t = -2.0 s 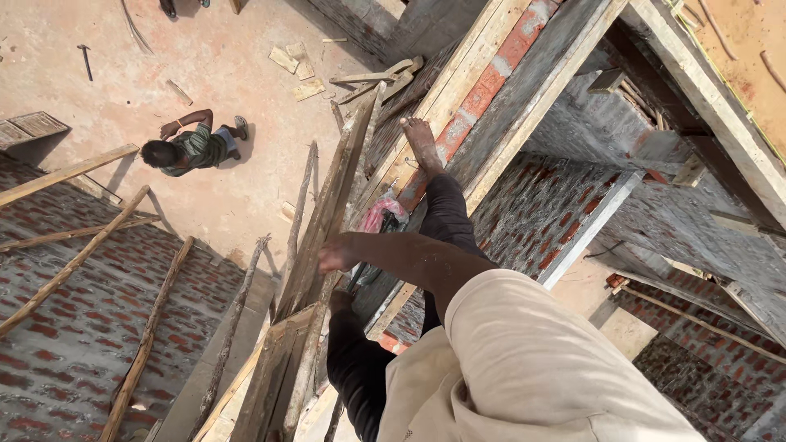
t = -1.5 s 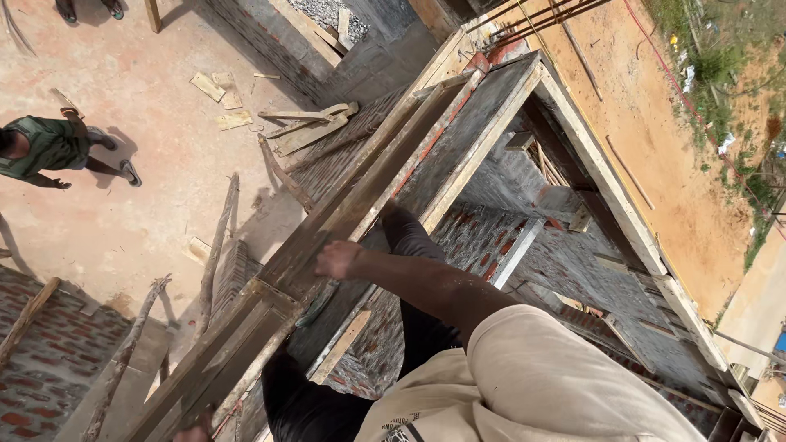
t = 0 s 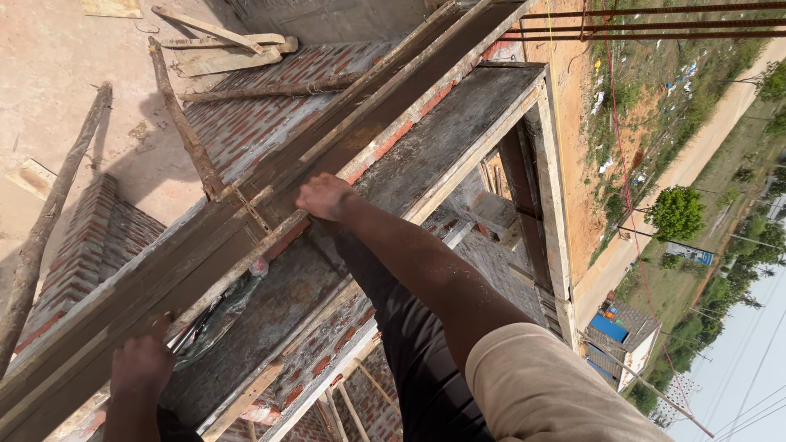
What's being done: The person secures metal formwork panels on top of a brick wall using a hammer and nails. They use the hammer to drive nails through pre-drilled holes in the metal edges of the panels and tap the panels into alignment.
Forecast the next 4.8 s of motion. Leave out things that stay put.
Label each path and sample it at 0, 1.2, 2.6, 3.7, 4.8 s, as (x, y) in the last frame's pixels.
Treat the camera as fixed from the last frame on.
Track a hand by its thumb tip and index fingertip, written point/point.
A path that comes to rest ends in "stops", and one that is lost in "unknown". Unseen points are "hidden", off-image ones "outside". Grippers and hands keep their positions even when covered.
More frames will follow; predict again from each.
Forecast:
long brown metal formwork panel: (250, 209) (251, 208) (263, 215) (253, 231) (261, 239)
left hand: (164, 355)/(169, 318) (174, 352)/(177, 316) (188, 354)/(186, 314) (199, 350)/(203, 308) (219, 354)/(220, 311)
right hand: (316, 206)/(309, 203) (316, 221)/(310, 201) (319, 206)/(331, 207) (317, 225)/(316, 222) (321, 229)/(322, 227)

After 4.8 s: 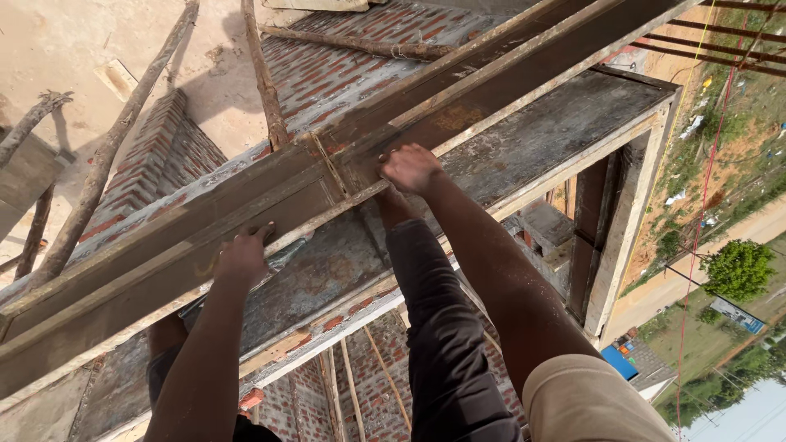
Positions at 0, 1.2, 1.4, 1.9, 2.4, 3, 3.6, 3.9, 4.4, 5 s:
long brown metal formwork panel: (329, 166) (335, 172) (334, 172) (341, 171) (328, 164) (335, 170) (338, 171) (336, 174) (340, 179) (342, 182)
claw hammer with black handle: hidden hidden hidden hidden (269, 282) (406, 267) (373, 213) (371, 211) (372, 218) (371, 224)
left hand: (262, 267)/(272, 226) (270, 281)/(271, 237) (276, 278)/(274, 237) (283, 278)/(288, 237) (286, 251)/(287, 229) (297, 242)/(297, 232) (291, 249)/(293, 234) (287, 262)/(285, 247) (277, 277)/(273, 275) (278, 270)/(271, 269)
right hand: (388, 173)/(390, 172) (348, 225)/(344, 231) (344, 209)/(336, 212) (284, 238)/(285, 241) (315, 235)/(315, 240) (378, 188)/(377, 195) (351, 236)/(348, 203) (363, 224)/(357, 205) (364, 229)/(363, 218) (363, 233)/(357, 221)

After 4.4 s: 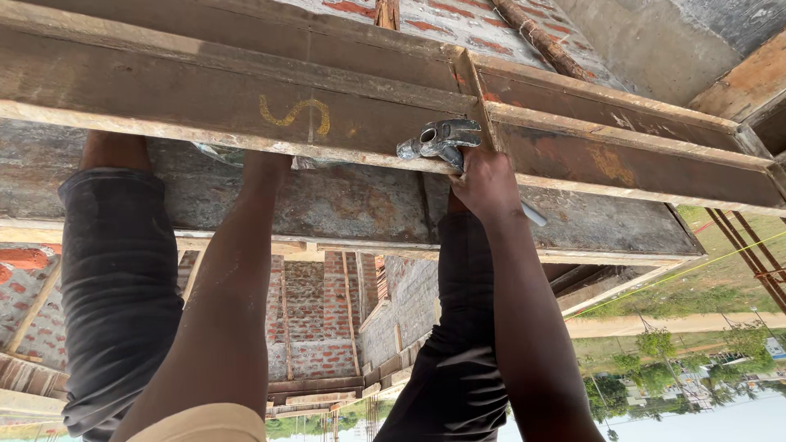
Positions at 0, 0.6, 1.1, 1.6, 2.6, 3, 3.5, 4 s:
long brown metal formwork panel: (479, 108) (481, 114) (473, 108) (481, 94) (517, 84) (522, 78) (524, 77) (537, 73)
claw hammer with black handle: (476, 174) (476, 181) (473, 180) (457, 169) (476, 169) (476, 167) (483, 168) (596, 66)
left hand: (292, 139)/(284, 132) (289, 129)/(278, 120) (298, 134)/(286, 124) (302, 147)/(286, 134) outside/(463, 12) (469, 29)/(452, 27) (465, 30)/(459, 36) (467, 35)/(455, 42)
right hand: (456, 178)/(468, 168) (456, 181)/(466, 167) (453, 182)/(463, 160) (442, 177)/(447, 154) (464, 166)/(463, 146) (464, 167)/(464, 146) (472, 170)/(469, 150) (575, 78)/(596, 68)

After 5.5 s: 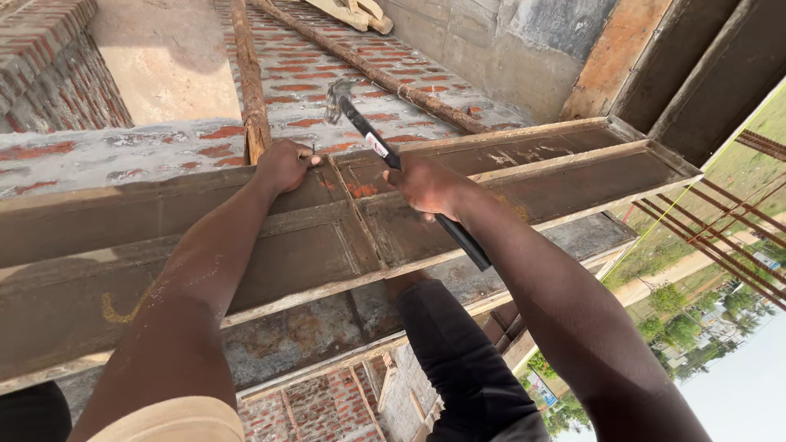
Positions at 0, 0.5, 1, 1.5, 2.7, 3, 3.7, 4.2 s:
long brown metal formwork panel: (352, 205) (352, 205) (366, 206) (294, 195) (117, 204) (175, 211) (412, 198) (425, 185)
claw hammer with black handle: (403, 172) (399, 221) (422, 197) (546, 237) (529, 234) (585, 224) (514, 197) (493, 199)
steel nail: (313, 155) (280, 158) hidden hidden hidden hidden hidden hidden
left hand: (322, 156)/(315, 153) (315, 194)/(282, 156) (296, 299)/(331, 225) (239, 276)/(280, 198) (21, 376)/(93, 219) (79, 355)/(156, 215) (312, 275)/(347, 179) (355, 231)/(374, 179)
right hand: (383, 174)/(397, 182) (398, 268)/(416, 248) (407, 239)/(416, 221) (534, 269)/(536, 266) (518, 254)/(521, 249) (600, 202)/(581, 199) (510, 167)/(506, 184) (506, 165)/(491, 183)

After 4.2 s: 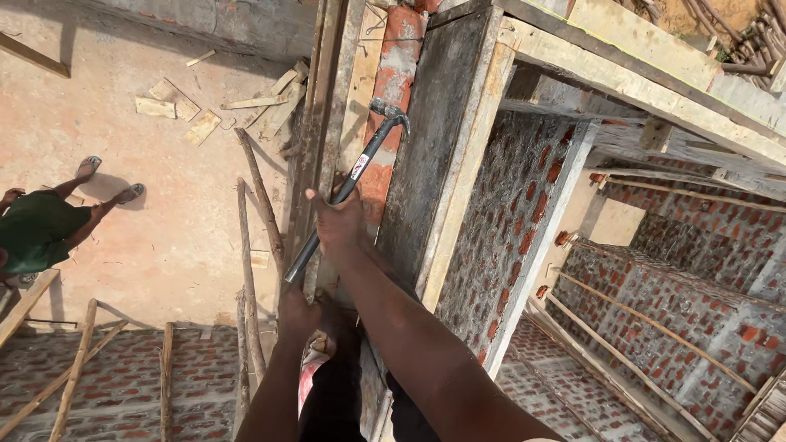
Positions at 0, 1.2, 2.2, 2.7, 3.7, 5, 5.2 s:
long brown metal formwork panel: (295, 264) (274, 300) (282, 292) (288, 294) stops
claw hammer with black handle: (345, 188) (388, 173) (397, 62) (500, 128) (384, 70) (415, 114) (437, 150)
left hand: (315, 299)/(301, 267) (291, 334)/(285, 306) (291, 324)/(285, 289) (303, 317)/(288, 284) (308, 315)/(298, 280) (301, 310)/(294, 272) (305, 311)/(298, 272)
right hand: (307, 188)/(332, 185) (360, 191)/(367, 212) (395, 114)/(382, 150) (440, 130)/(412, 141) (386, 87)/(387, 124) (413, 152)/(409, 176) (425, 184)/(433, 203)

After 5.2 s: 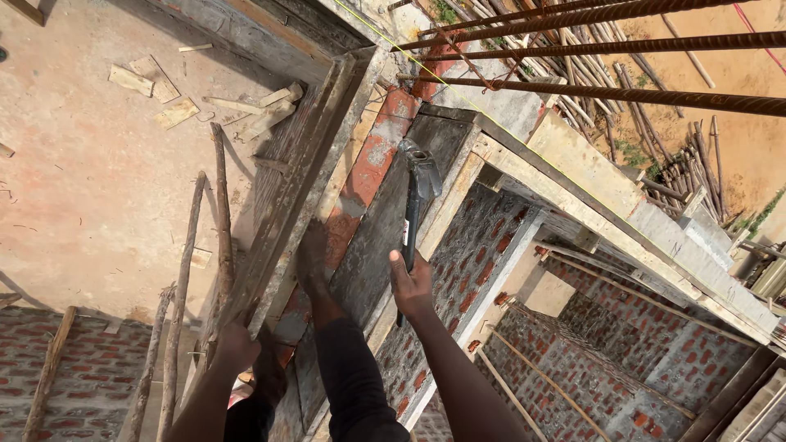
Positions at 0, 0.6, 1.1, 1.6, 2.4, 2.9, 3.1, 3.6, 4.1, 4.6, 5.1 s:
long brown metal formwork panel: (238, 313) (232, 348) (239, 372) (255, 376) (304, 280) (301, 266) (289, 277) (281, 285) (284, 291) (290, 278) (294, 273)
claw hammer with black handle: (410, 223) (414, 244) (410, 268) (443, 252) (372, 72) (354, 85) (319, 145) (301, 203) (311, 191) (315, 190) (325, 191)
left hand: (252, 341)/(253, 300) (284, 340)/(278, 310) (304, 333)/(299, 299) (317, 328)/(315, 302) (313, 326)/(315, 290) (317, 320)/(313, 286) (315, 318)/(311, 285) (313, 320)/(310, 288) (317, 318)/(313, 288) (319, 315)/(316, 285) (315, 321)/(314, 290)
right hand: (394, 252)/(398, 268) (408, 275)/(421, 286) (406, 287)/(424, 296) (440, 276)/(472, 278) (388, 72)/(382, 65) (376, 89)/(372, 79) (347, 168)/(353, 147) (319, 232)/(328, 222) (324, 220)/(336, 214) (326, 218)/(340, 211) (336, 219)/(347, 212)

